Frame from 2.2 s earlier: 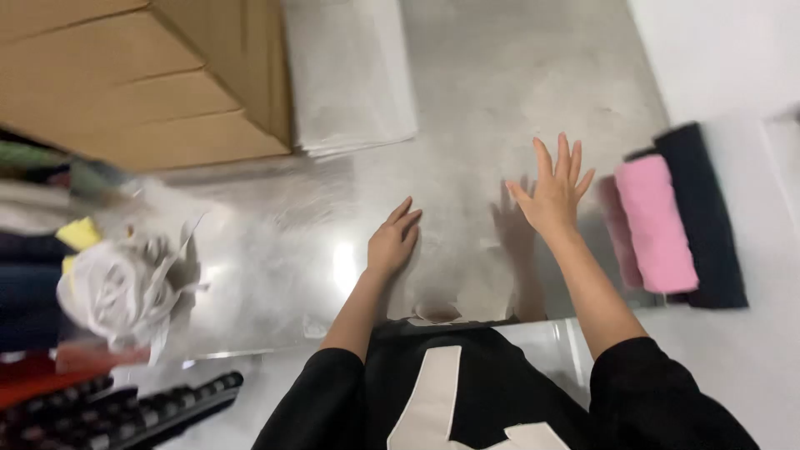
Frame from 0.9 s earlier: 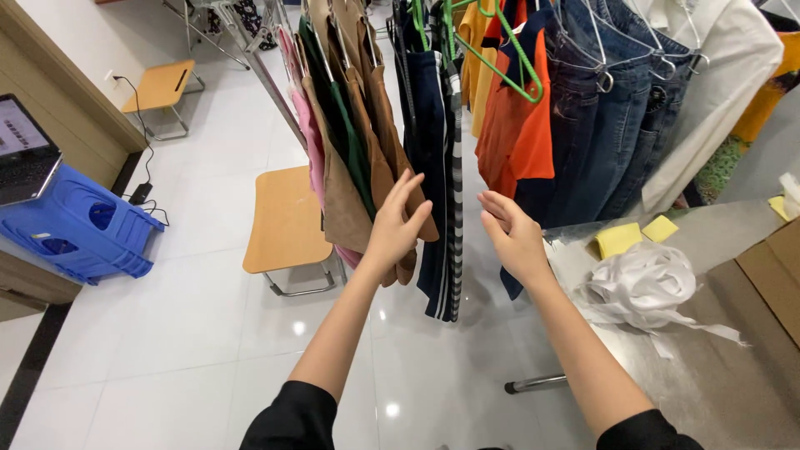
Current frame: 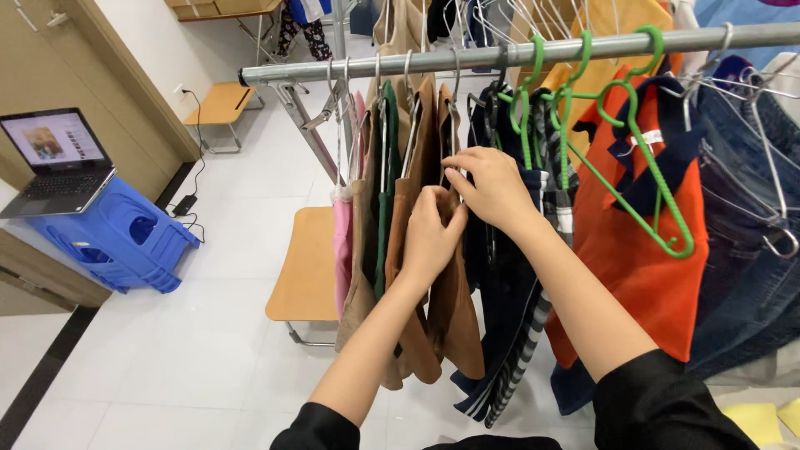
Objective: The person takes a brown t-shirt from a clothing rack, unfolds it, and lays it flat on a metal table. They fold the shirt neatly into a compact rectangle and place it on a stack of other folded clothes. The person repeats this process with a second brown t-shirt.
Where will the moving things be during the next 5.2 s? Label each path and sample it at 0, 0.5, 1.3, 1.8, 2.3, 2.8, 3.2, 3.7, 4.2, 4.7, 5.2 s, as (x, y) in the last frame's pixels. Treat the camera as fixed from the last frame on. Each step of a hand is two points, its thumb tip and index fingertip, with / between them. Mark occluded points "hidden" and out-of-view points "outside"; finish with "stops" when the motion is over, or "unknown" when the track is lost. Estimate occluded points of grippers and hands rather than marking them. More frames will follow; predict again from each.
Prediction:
brown t-shirt: (452, 256) (430, 254) (408, 322) (392, 412) outside outside outside outside outside outside outside
silver wire hanger: (452, 140) (441, 175) (457, 189) (435, 232) hidden hidden hidden hidden hidden hidden hidden
left hand: (462, 204)/(448, 199) (436, 267)/(419, 287) (427, 251)/(433, 259) (437, 341)/(442, 333) outside outside outside outside outside outside outside
right hand: (449, 172)/(444, 164) (436, 175)/(434, 162) (476, 140)/(446, 141) (502, 317)/(502, 310) outside outside outside outside unknown

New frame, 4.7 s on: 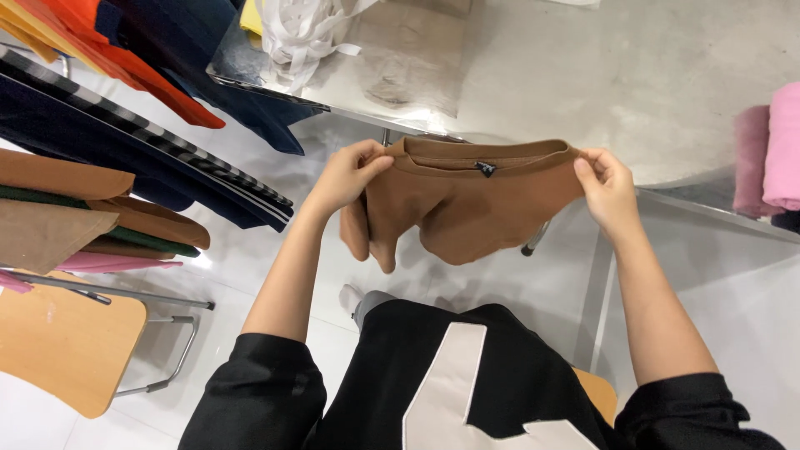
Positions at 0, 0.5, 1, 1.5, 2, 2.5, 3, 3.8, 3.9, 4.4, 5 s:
brown t-shirt: (465, 204) (480, 208) (475, 220) (470, 211) (486, 204) (496, 202) (526, 198) (560, 197) (561, 207) (554, 246) (529, 286)
left hand: (390, 162)/(389, 159) (406, 182)/(407, 184) (465, 165)/(462, 163) (482, 165)/(485, 162) (493, 170)/(510, 147) (496, 148)/(509, 124) (455, 192)/(458, 184) (500, 211)/(498, 194) (494, 217)/(486, 211) (497, 247)/(491, 231) (443, 270)/(460, 254)
right hand: (576, 161)/(570, 153) (588, 157)/(579, 158) (493, 176)/(487, 185) (480, 171)/(475, 193) (500, 156)/(536, 146) (512, 154)/(526, 143) (534, 134)/(554, 123) (575, 115)/(607, 130) (586, 125)/(618, 138) (571, 197)/(596, 187) (575, 258)/(607, 280)

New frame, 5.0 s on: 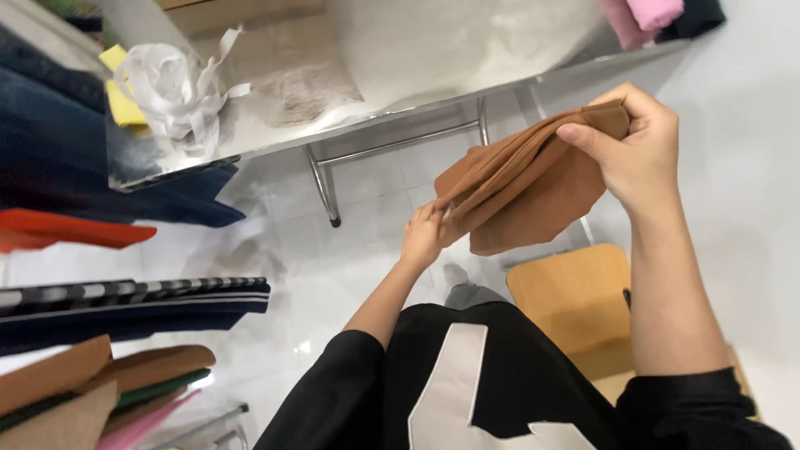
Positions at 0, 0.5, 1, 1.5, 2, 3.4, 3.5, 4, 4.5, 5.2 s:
brown t-shirt: (525, 185) (475, 229) (422, 184) (364, 192) (330, 202) (443, 172) (445, 172) (426, 178) (450, 166) (446, 188)
left hand: (442, 225)/(447, 204) (367, 214)/(370, 214) (313, 169)/(315, 174) (272, 144)/(275, 150) (213, 132)/(222, 140) (318, 183)/(319, 181) (321, 187)/(322, 189) (300, 194)/(298, 191) (293, 140)/(286, 127) (288, 161)/(291, 153)
right hand: (558, 126)/(592, 127) (583, 186)/(591, 183) (573, 165)/(571, 146) (505, 199)/(501, 177) (465, 197)/(465, 183) (596, 86)/(587, 66) (599, 83)/(588, 60) (529, 100)/(527, 80) (573, 73)/(583, 53) (561, 111)/(567, 97)

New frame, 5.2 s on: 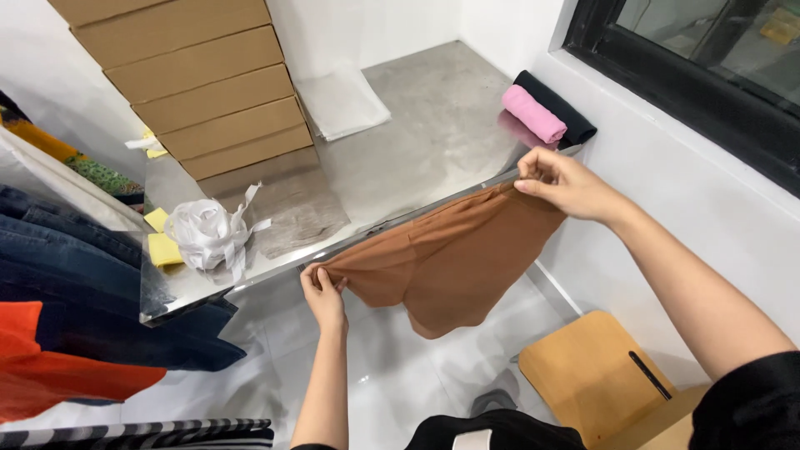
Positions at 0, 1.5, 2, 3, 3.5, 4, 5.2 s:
brown t-shirt: (452, 260) (394, 310) (369, 309) (401, 247) (460, 207) (473, 166) (445, 106)
left hand: (318, 270)/(319, 264) (341, 232)/(343, 227) (323, 222)/(321, 208) (269, 257)/(257, 268) (332, 237)/(331, 239) (343, 171)/(344, 175) (355, 100)/(353, 103)
right hand: (518, 187)/(519, 178) (420, 318)/(405, 269) (409, 329)/(408, 322) (494, 154)/(494, 144) (509, 105)/(523, 98) (536, 40)/(571, 40) (448, 25)/(453, 29)

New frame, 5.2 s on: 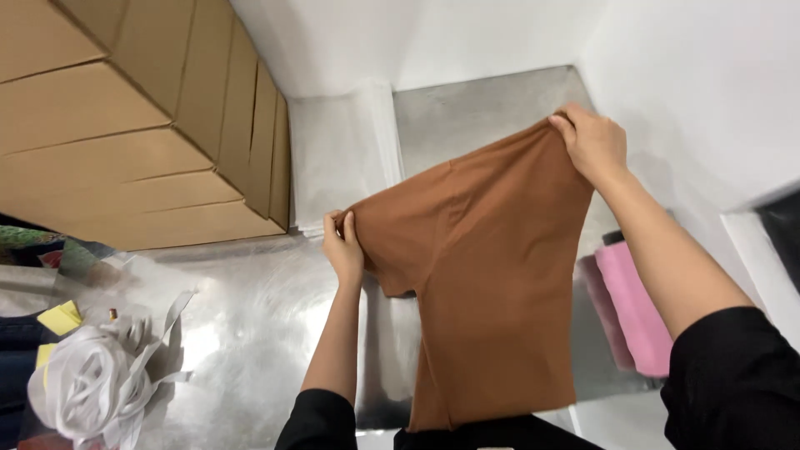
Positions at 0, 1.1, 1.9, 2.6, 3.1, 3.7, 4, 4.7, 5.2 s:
brown t-shirt: (488, 275) (485, 262) (489, 262) (509, 283) (501, 283) (503, 268) (511, 256) (505, 253) (505, 250)
left hand: (348, 214)/(345, 216) (392, 253)/(394, 241) (404, 252)/(400, 207) (451, 296)/(432, 262) (433, 281)/(430, 259) (446, 228)/(435, 198) (449, 207)/(445, 195) (463, 175)/(461, 171) (463, 192)/(468, 161)
right hand: (551, 121)/(558, 121) (474, 199)/(475, 188) (421, 243)/(419, 232) (487, 240)/(491, 224) (549, 244)/(554, 229) (450, 180)/(458, 191) (482, 163)/(488, 165) (548, 173)/(553, 162) (528, 171)/(531, 161)

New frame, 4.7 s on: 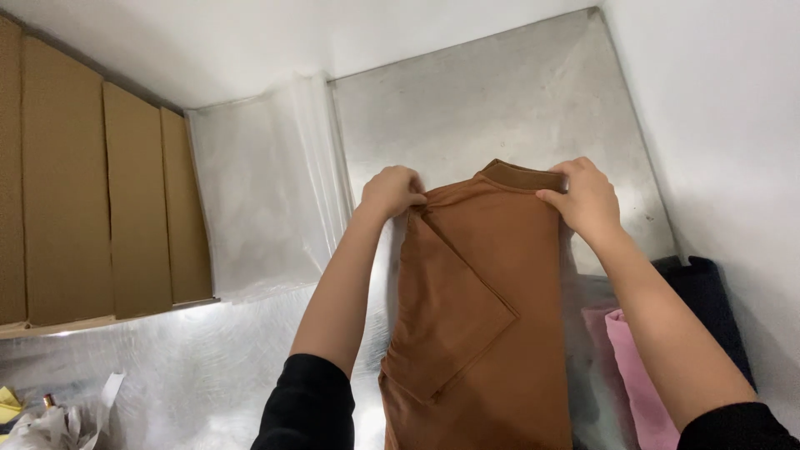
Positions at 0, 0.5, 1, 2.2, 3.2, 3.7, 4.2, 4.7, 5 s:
brown t-shirt: (481, 312) (479, 315) (481, 351) (479, 362) (476, 401) (476, 418) (473, 422) (474, 440) (469, 434)
left hand: (425, 201)/(423, 193) (422, 236)/(430, 183) (423, 237)/(423, 233) (408, 258)/(414, 239) (405, 309)/(405, 290) (411, 321)/(405, 303) (401, 371)/(400, 356) (414, 377)/(395, 359) (412, 390)/(408, 348)
right hand: (543, 195)/(551, 175) (515, 194)/(521, 174) (531, 257)/(533, 246) (520, 262)/(520, 248) (540, 288)/(538, 270) (532, 330)/(541, 309) (541, 345)/(535, 326) (504, 374)/(513, 340) (497, 387)/(502, 345)

